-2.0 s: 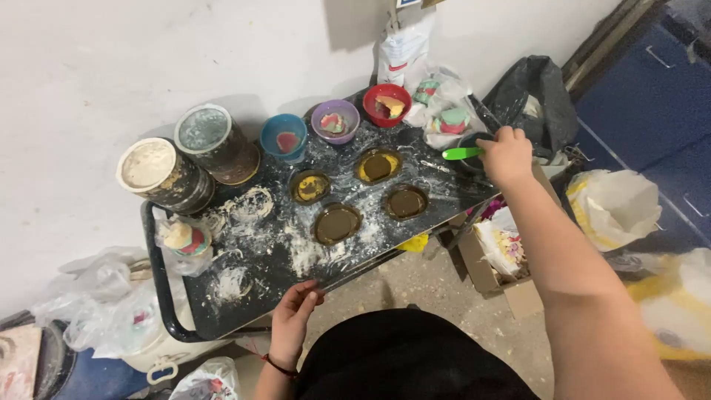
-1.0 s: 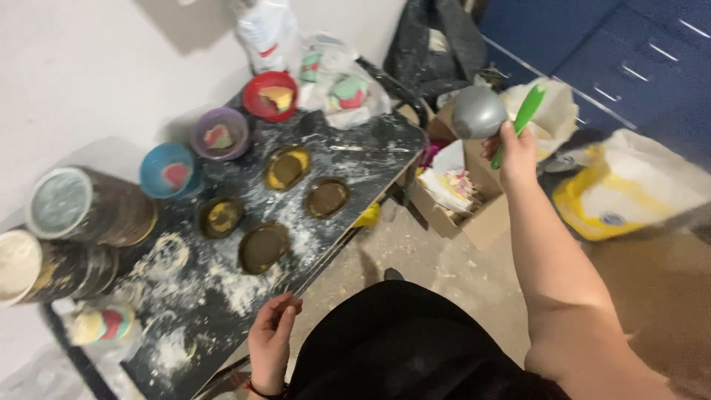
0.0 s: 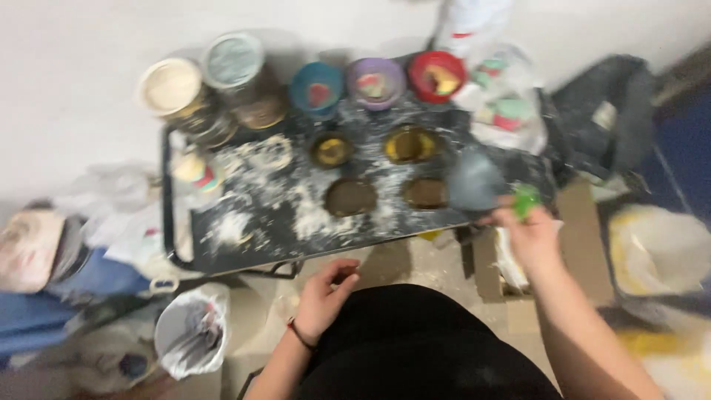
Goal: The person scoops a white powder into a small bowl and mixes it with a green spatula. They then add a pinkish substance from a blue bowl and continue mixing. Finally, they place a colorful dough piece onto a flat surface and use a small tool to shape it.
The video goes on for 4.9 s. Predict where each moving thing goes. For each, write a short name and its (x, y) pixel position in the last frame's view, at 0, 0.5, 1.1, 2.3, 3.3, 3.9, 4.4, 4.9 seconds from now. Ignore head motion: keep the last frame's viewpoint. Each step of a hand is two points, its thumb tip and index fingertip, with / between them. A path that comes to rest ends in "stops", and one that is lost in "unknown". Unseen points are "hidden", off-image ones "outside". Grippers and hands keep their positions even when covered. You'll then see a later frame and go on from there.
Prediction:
green spatula: (524, 203) (333, 249) (386, 255) (282, 249) (251, 255) (271, 238) (276, 247) (246, 259)
small grey mixing bowl: (474, 183) (298, 238) (233, 248) stops
canister of cream-white powder: (187, 100) (187, 100) (187, 100) (189, 286) (204, 281) (200, 270) (193, 269) (212, 273)
left hand: (355, 277)/(358, 266) (263, 291)/(267, 277) (133, 195)/(112, 175) (194, 324)/(166, 312) (196, 323)/(174, 300) (196, 313)/(170, 289) (189, 309)/(166, 286) (211, 313)/(186, 291)
right hand: (498, 213)/(497, 209) (338, 260)/(337, 248) (382, 282)/(399, 260) (291, 254)/(298, 230) (260, 237)/(257, 240) (292, 217)/(285, 221) (290, 262)/(281, 254) (251, 258)/(247, 253)

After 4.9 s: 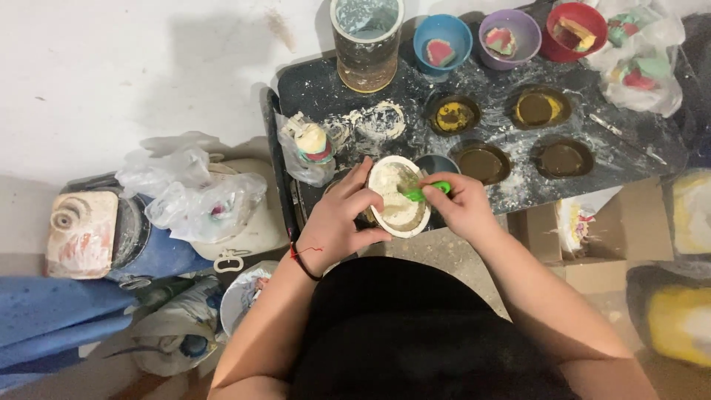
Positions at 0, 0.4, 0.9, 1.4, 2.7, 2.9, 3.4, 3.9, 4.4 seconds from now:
green spatula: (420, 193) (429, 188) (441, 184) (463, 175) (420, 199) (426, 194) (471, 172) (455, 182) (464, 181)
left hand: (397, 237)/(381, 208) (396, 238)/(380, 210) (398, 239)/(382, 209) (382, 233)/(363, 207) (399, 244)/(384, 217) (398, 244)/(382, 216) (392, 239)/(375, 211) (381, 234)/(362, 211) (384, 239)/(365, 216)
right hand: (426, 193)/(422, 187) (446, 171)/(440, 172) (466, 167)/(460, 169) (479, 174)/(475, 169) (428, 187)/(423, 188) (439, 180)/(433, 182) (503, 158)/(495, 160) (462, 189)/(462, 181) (480, 184)/(477, 177)

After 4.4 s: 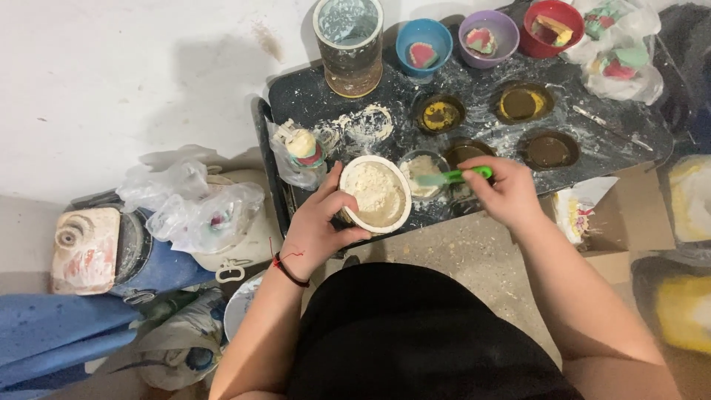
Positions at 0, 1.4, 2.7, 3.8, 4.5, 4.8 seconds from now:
green spatula: (453, 177) (457, 187) (439, 201) stops
canister of cream-white powder: (373, 196) (251, 45) (274, 66) stops
blue bowl with pink dental mold: (424, 47) (424, 47) (423, 41) (474, 152) stops
left hand: (372, 233)/(353, 212) (258, 81)/(224, 70) (395, 186)/(387, 165) (401, 194)/(391, 166) (399, 210)/(388, 176) (398, 210)/(387, 175)
right hand: (465, 176)/(462, 170) (509, 185)/(482, 178) (424, 78)/(432, 70) (479, 191)/(492, 176) (481, 186)/(494, 175) (479, 185)/(492, 173)

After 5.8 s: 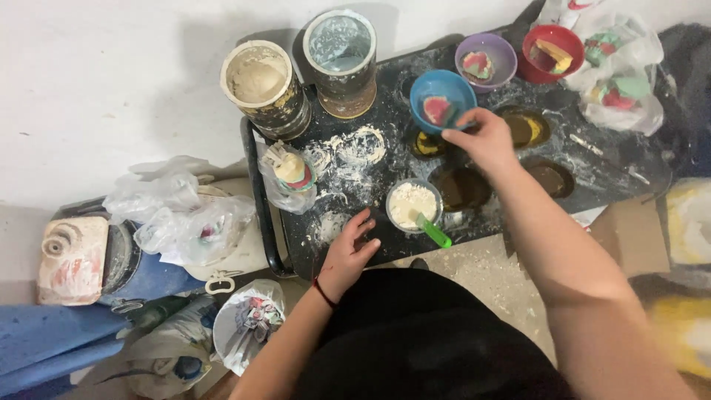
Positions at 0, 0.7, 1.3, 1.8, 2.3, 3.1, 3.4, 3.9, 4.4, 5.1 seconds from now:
green spatula: (431, 229) (431, 229) (441, 205) (434, 211) (435, 201) (447, 204) (439, 189) (431, 192) (428, 205) (436, 197)
small grey mixing bowl: (413, 206) (413, 206) (413, 204) (413, 204) (413, 205) (415, 203) (414, 205) (413, 206) (413, 202) (399, 199)
blue bowl with pink dental mold: (442, 102) (424, 73) stops
left hand: (380, 241)/(367, 210) (376, 240)/(360, 206) (421, 239)/(401, 174) (421, 237)/(403, 176) (420, 229)/(405, 186) (420, 232)/(403, 180) (421, 231)/(404, 181) (420, 230)/(403, 185) (423, 231)/(406, 178) (400, 221)/(387, 173)
right hand: (443, 133)/(460, 127) (454, 156)/(448, 128) (435, 210)/(431, 197) (422, 221)/(410, 213) (416, 212)/(414, 203) (429, 216)/(425, 208) (422, 199)/(421, 193) (414, 202)/(411, 196) (408, 217)/(408, 206) (438, 207)/(437, 199)

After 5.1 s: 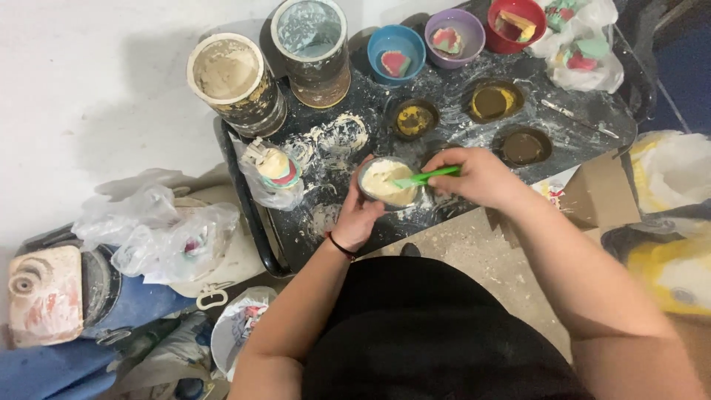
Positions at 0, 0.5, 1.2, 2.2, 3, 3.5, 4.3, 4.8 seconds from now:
green spatula: (423, 177) (391, 180) (401, 176) hidden hidden hidden hidden hidden
small grey mixing bowl: (389, 182) (404, 204) (389, 187) (394, 181) (422, 171) (424, 178) (412, 195) (407, 183)
left hand: (395, 203)/(374, 158) (378, 173)/(401, 164) (365, 170)/(382, 151) (367, 162)/(385, 150) (390, 153)/(407, 140) (394, 165)/(409, 152) (386, 172)/(407, 163) (379, 161)/(400, 150)
right hand: (431, 183)/(428, 176) (409, 164)/(404, 163) (433, 181)/(439, 181) (432, 188)/(436, 197) (462, 170)/(467, 182) (454, 154)/(459, 165) (445, 177)/(452, 184) (449, 190)/(455, 205)

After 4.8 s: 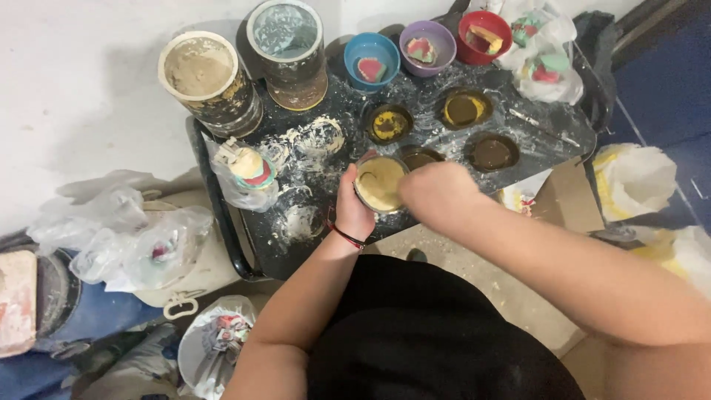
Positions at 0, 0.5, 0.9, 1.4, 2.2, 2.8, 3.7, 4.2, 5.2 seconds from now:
small grey mixing bowl: (381, 183) (409, 180) (406, 179) (401, 177) (385, 162) (422, 186) (407, 177) (400, 172) (401, 169)
left hand: (353, 162)/(374, 151) (382, 162)/(398, 151) (376, 163)/(393, 149) (369, 164)/(380, 148) (352, 159)/(367, 149) (386, 157)/(409, 156) (378, 164)/(389, 149) (371, 161)/(384, 148) (370, 156)/(383, 143)
right hand: (420, 189)/(426, 203) (439, 153)/(447, 170) (453, 155)/(460, 166) (438, 182)/(441, 192) (435, 187)/(434, 178) (423, 154)/(420, 155) (438, 158)/(445, 171) (443, 178)/(446, 190) (449, 170)/(453, 172)

